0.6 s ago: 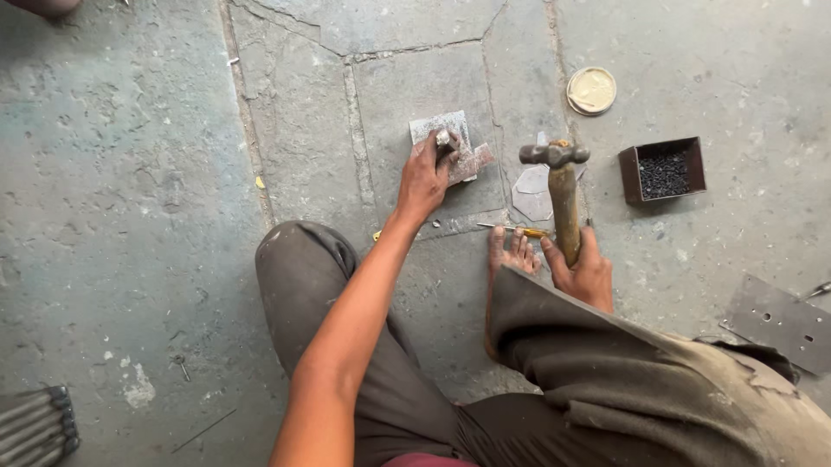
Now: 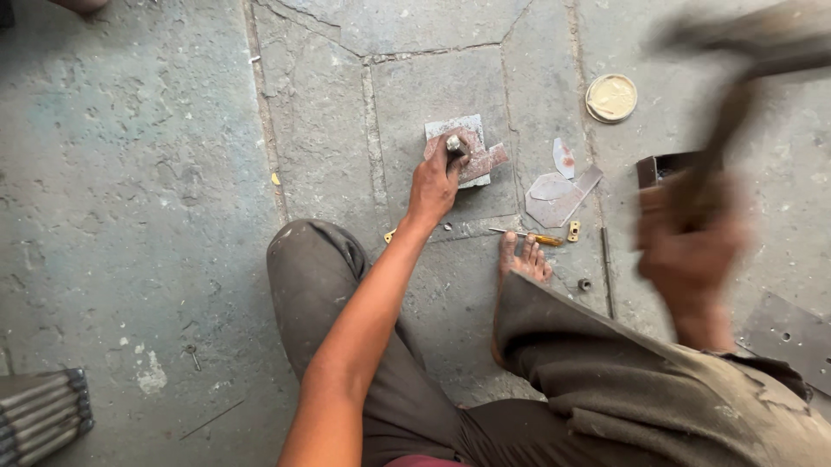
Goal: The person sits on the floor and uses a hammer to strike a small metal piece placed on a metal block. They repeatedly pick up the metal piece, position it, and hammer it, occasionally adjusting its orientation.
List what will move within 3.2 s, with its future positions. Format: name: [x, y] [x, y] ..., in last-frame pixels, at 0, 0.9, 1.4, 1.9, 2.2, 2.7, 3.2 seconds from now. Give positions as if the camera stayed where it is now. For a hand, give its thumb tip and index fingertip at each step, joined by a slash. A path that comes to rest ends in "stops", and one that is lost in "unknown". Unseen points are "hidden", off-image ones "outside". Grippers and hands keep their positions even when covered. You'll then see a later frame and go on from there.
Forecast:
ball-peen hammer with wooden handle: [730, 114] [565, 204] [544, 206] [524, 207] [613, 167] [753, 217] [572, 219]
steel chisel: [453, 152] [458, 146] [457, 150] [466, 156] [457, 149] [476, 153] [467, 131]
left hand: [461, 159]/[452, 135] [467, 156]/[452, 130] [469, 156]/[461, 129] [470, 159]/[461, 133] [469, 156]/[454, 132] [474, 161]/[470, 138] [473, 142]/[467, 125]
right hand: [641, 195]/[661, 197] [552, 256]/[572, 256] [676, 156]/[703, 149] [552, 251]/[563, 239] [587, 232]/[615, 227] [562, 223]/[579, 201] [556, 274]/[584, 268]

